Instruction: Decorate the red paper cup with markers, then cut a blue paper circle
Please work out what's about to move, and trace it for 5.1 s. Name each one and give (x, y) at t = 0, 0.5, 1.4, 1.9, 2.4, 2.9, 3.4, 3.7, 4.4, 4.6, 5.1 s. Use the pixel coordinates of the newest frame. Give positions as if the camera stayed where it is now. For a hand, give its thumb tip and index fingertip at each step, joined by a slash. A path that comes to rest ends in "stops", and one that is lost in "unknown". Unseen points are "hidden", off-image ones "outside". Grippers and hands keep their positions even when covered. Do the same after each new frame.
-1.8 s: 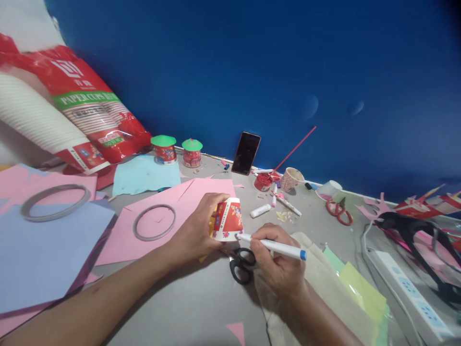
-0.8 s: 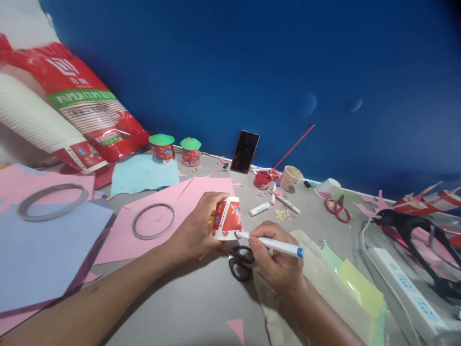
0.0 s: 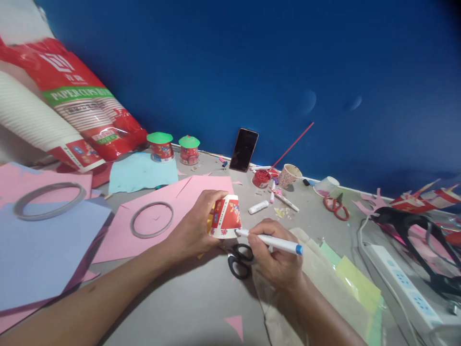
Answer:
white marker with blue end: (270, 241) (268, 242) (272, 240) (273, 241) (270, 241) (273, 240) (271, 242) (273, 243) (281, 239) (285, 237) (266, 240)
left hand: (237, 235)/(231, 199) (237, 236)/(231, 199) (236, 237)/(230, 198) (237, 239)/(232, 201) (238, 240)/(234, 201) (237, 238)/(233, 200) (236, 237)/(232, 200) (235, 237)/(232, 200) (235, 238)/(229, 197) (236, 238)/(224, 194) (239, 238)/(221, 192)
right hand: (254, 232)/(250, 240) (252, 235)/(248, 243) (256, 232)/(251, 242) (255, 234)/(251, 243) (254, 234)/(250, 245) (255, 233)/(252, 244) (253, 235)/(250, 246) (254, 236)/(252, 246) (262, 231)/(257, 237) (264, 226)/(259, 225) (252, 228)/(252, 225)

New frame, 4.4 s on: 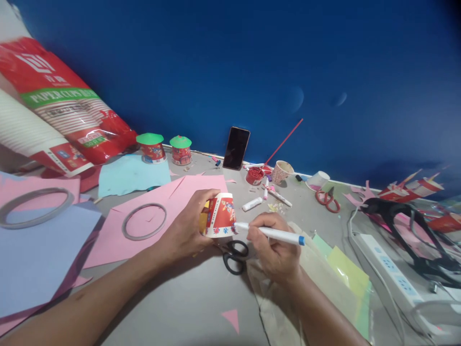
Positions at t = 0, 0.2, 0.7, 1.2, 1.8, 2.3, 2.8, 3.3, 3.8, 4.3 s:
white marker with blue end: (271, 233) (275, 230) (257, 234) (254, 236) (276, 241) (271, 243) (272, 241) (274, 239) stops
left hand: (229, 235)/(221, 195) (230, 234)/(216, 193) (232, 234)/(213, 190) (231, 243)/(217, 190) (223, 233)/(219, 193) (225, 234)/(221, 195) stops
right hand: (253, 226)/(248, 232) (255, 221)/(250, 220) (244, 224)/(243, 221) (245, 227)/(240, 223) (255, 233)/(249, 235) (251, 234)/(245, 242) (252, 234)/(247, 240) (254, 232)/(250, 240) stops

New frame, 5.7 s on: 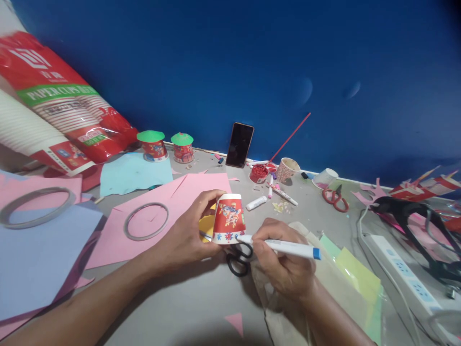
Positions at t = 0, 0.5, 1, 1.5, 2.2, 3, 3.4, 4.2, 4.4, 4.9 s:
red patterned paper cup: (229, 218) (231, 214) (229, 211) (225, 208) (238, 212) (241, 209) (224, 208) (224, 215) (220, 217) (219, 221)
white marker with blue end: (279, 246) (295, 235) (295, 243) (281, 232) (276, 223) (273, 230) (267, 218) (284, 234) (280, 240) (270, 247)
left hand: (226, 239)/(228, 198) (229, 240)/(225, 193) (234, 236)/(221, 192) (230, 235)/(218, 191) (230, 239)/(221, 194) (238, 245)/(217, 189) (224, 230)/(210, 184) (225, 232)/(220, 191) (226, 233)/(221, 191) (230, 240)/(225, 194)
right hand: (258, 237)/(254, 250) (271, 224)/(263, 218) (274, 235)/(258, 228) (260, 223)/(260, 219) (261, 219)/(261, 209) (241, 221)/(250, 216) (249, 212)/(252, 208) (264, 227)/(260, 237) (262, 231)/(257, 240) (252, 239)/(247, 247)

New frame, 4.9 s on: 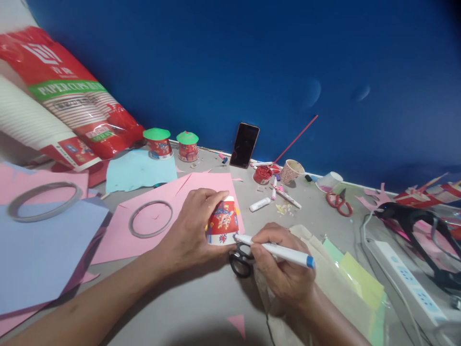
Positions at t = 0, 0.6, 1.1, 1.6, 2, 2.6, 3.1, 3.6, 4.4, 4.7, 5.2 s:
white marker with blue end: (276, 250) (277, 251) (283, 241) (293, 251) (291, 250) (291, 248) (291, 248) (291, 251) (294, 248) (291, 250) (298, 245)
left hand: (234, 241)/(230, 194) (235, 243)/(232, 198) (239, 246)/(224, 188) (234, 236)/(222, 188) (235, 236)/(225, 189) (235, 237)/(225, 190) (235, 238)/(226, 191) (234, 237)/(226, 191) (235, 238)/(227, 192) stops
right hand: (258, 241)/(253, 249) (258, 241)/(250, 247) (269, 238)/(255, 228) (273, 242)/(269, 246) (271, 241)/(267, 246) (270, 240)/(266, 249) (272, 238)/(268, 247) (270, 241)/(266, 253) (274, 240)/(270, 251) (270, 241)/(267, 253) (277, 235)/(273, 242)

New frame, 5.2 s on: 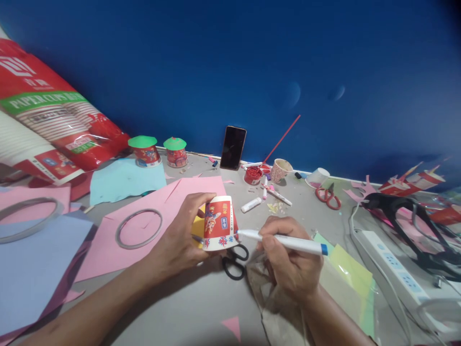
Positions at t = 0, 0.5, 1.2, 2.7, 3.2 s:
white marker with blue end: (283, 241) (259, 245) (262, 239) (272, 245) (276, 244)
right hand: (263, 234)/(260, 241) (241, 239)/(239, 240) (249, 232)/(246, 232) (254, 238)/(249, 247) (256, 237)/(252, 248)

